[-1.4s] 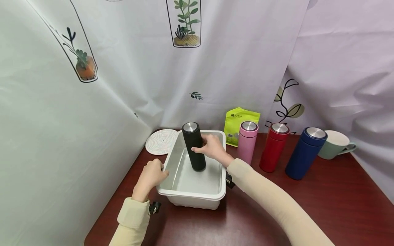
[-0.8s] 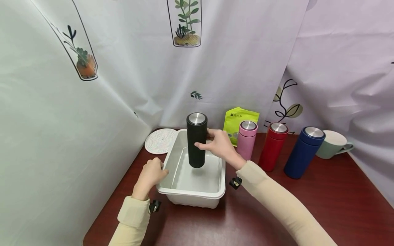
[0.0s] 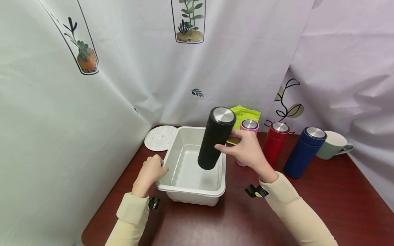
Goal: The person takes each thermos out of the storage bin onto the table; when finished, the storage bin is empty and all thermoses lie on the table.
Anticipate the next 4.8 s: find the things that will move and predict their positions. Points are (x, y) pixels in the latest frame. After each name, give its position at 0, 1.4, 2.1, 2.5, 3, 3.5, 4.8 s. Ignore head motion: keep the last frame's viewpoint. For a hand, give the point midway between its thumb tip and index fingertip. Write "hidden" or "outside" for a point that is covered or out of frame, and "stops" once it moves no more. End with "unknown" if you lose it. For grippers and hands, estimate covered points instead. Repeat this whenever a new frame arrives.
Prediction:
black thermos: (215, 138) (262, 143) (272, 158) (282, 163) (295, 167) (309, 170) (335, 156)
right hand: (215, 141) (265, 148) (274, 160) (285, 164) (300, 170) (315, 174) (341, 157)

